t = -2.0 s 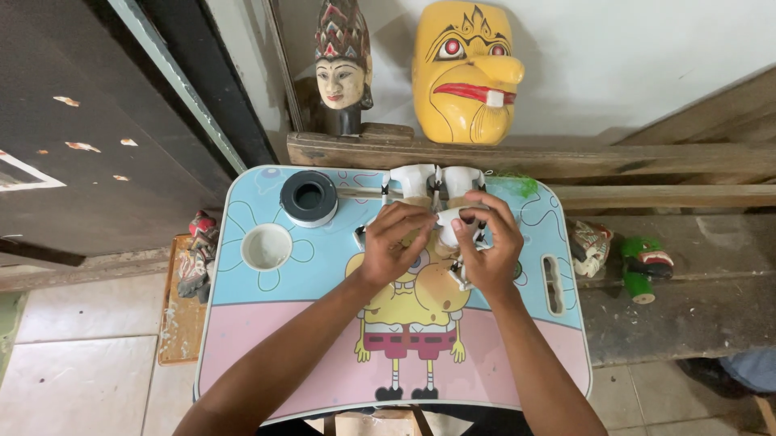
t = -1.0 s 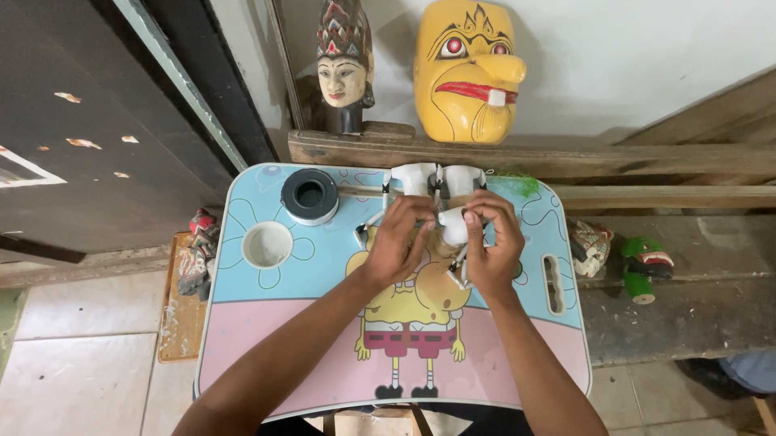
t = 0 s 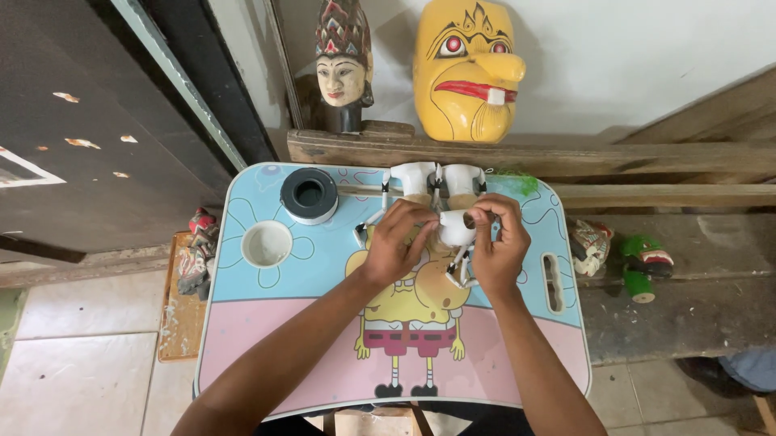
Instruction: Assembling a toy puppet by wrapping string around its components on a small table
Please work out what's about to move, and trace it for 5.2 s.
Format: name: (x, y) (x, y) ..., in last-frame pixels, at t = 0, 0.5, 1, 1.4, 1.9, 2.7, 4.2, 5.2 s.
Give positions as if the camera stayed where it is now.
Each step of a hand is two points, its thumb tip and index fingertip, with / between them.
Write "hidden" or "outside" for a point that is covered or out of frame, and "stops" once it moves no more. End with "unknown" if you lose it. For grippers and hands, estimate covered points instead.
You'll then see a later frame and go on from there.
left hand: (435, 222)/(439, 217) (441, 231)/(443, 229) (435, 225)/(436, 226) (439, 227)/(437, 226) (437, 225)/(435, 223) (421, 214)/(423, 217) stops
right hand: (479, 205)/(474, 207) (476, 207)/(474, 208) (469, 212)/(475, 212) (469, 210)/(477, 216) (458, 218)/(469, 217) (490, 205)/(488, 194) (504, 189)/(498, 185) (498, 192)/(495, 188)

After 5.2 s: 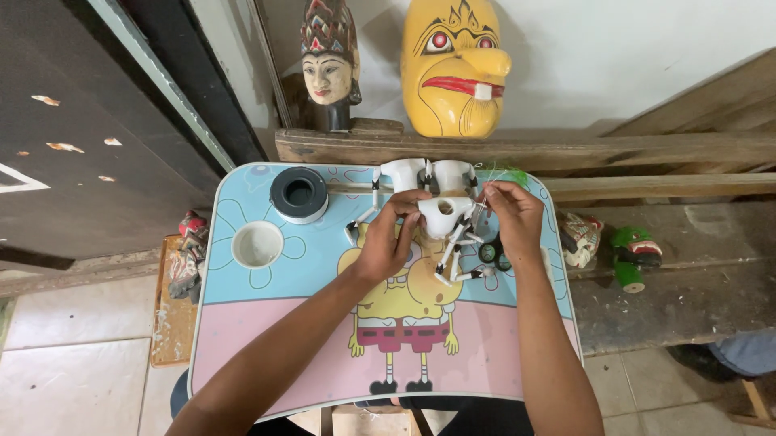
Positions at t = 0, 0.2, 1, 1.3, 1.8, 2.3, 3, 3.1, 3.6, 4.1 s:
thin white string: (483, 202) (478, 200) (478, 200) (476, 197) (484, 207) (473, 206) (452, 209) (450, 209) (433, 219) (433, 218)
left hand: (413, 213)/(416, 217) (414, 213)/(417, 217) (413, 213)/(417, 217) (415, 212)/(416, 217) (416, 213)/(418, 216) (426, 218)/(424, 219) stops
right hand: (489, 187)/(486, 183) (482, 191)/(477, 186) (484, 191)/(481, 189) (483, 189)/(478, 188) (501, 190)/(502, 184) (480, 200)/(474, 193) (465, 208)/(458, 200) (460, 209)/(455, 202) (446, 218)/(442, 215) (445, 216)/(438, 209)

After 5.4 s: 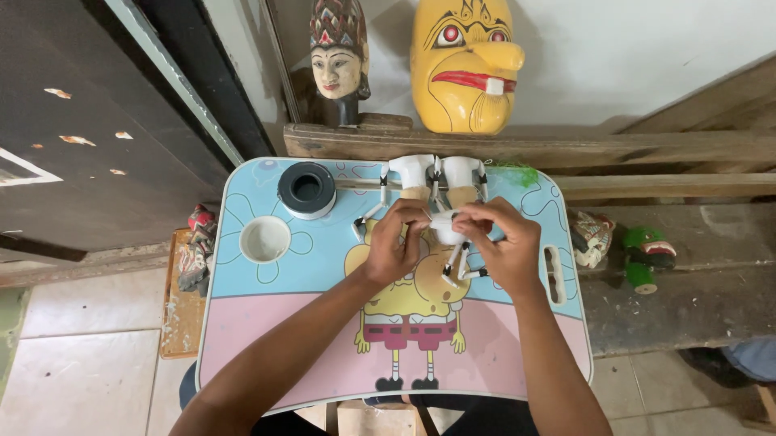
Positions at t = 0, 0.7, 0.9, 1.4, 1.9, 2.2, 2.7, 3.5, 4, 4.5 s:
white wooden puppet torso with jointed arm: (447, 229) (446, 233) (448, 230) (449, 250) (450, 258) (450, 258) (440, 258) stops
thin white string: (434, 219) (431, 217) (443, 209) (447, 196) (442, 199) (442, 198) (437, 202) (438, 209) (440, 212) (432, 200)
left hand: (423, 217)/(428, 222) (431, 223)/(435, 224) (426, 214)/(431, 217) (421, 211)/(425, 212) (437, 219)/(436, 214) (434, 219)/(436, 208) (438, 210)/(442, 199) (434, 209)/(436, 207) (438, 210)/(439, 205) (430, 203)/(432, 196)
right hand: (454, 224)/(457, 211) (446, 224)/(440, 221) (460, 213)/(455, 213) (461, 211)/(456, 210) (453, 204)/(451, 202) (447, 206)/(448, 201) (444, 211)/(443, 205) (443, 211)/(441, 209) (442, 217)/(446, 201) (435, 207)/(431, 201)

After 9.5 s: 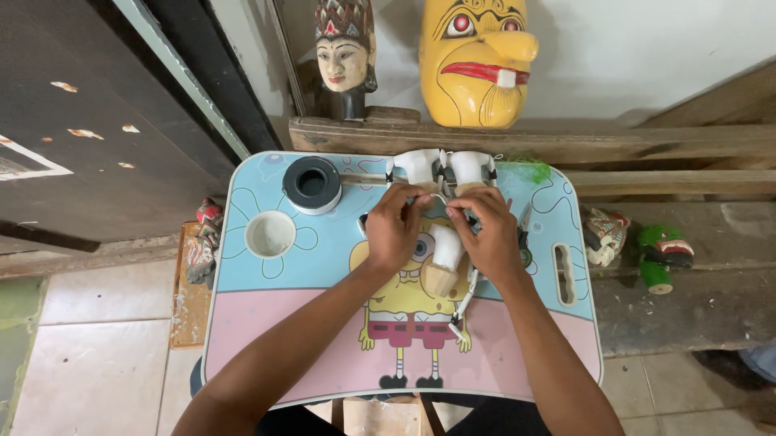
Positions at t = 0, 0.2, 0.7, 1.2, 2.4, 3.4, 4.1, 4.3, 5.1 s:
left hand: (427, 194)/(425, 197) (439, 201)/(437, 204) (441, 204)/(440, 204) (437, 205)/(441, 202) (444, 211)/(443, 208) (439, 212)/(438, 211) (437, 208)/(437, 208) (441, 207)/(440, 206) (447, 215)/(443, 205)

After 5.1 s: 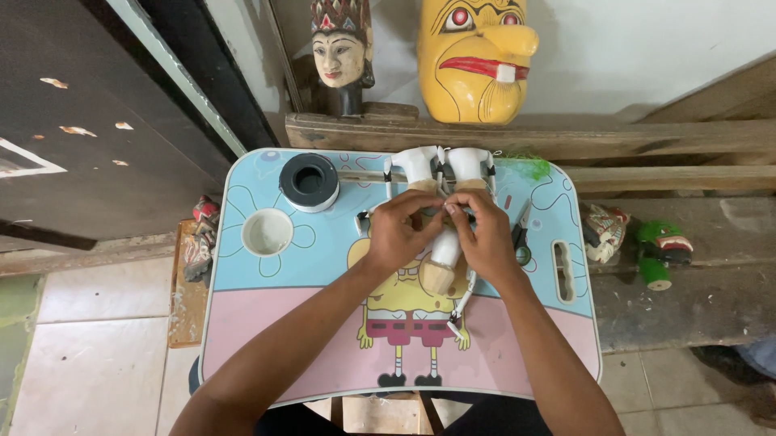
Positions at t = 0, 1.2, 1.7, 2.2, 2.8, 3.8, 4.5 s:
white wooden puppet torso with jointed arm: (444, 256) (444, 255) (442, 255) (442, 255) (443, 255) (457, 251) (466, 269)
thin white string: (444, 203) (437, 204) (438, 202) (436, 211) (438, 200) (424, 189) (427, 217)
left hand: (445, 213)/(442, 203) (424, 196)/(429, 198) (426, 197)/(427, 199) (417, 228)/(412, 233) (420, 225)/(418, 224) (398, 187)/(397, 195) (416, 215)/(420, 212)
right hand: (452, 204)/(448, 205) (443, 215)/(437, 216) (446, 212)/(441, 211) (448, 207)/(442, 204) (451, 204)/(448, 197) (442, 239)/(447, 209) (436, 222)/(431, 218)

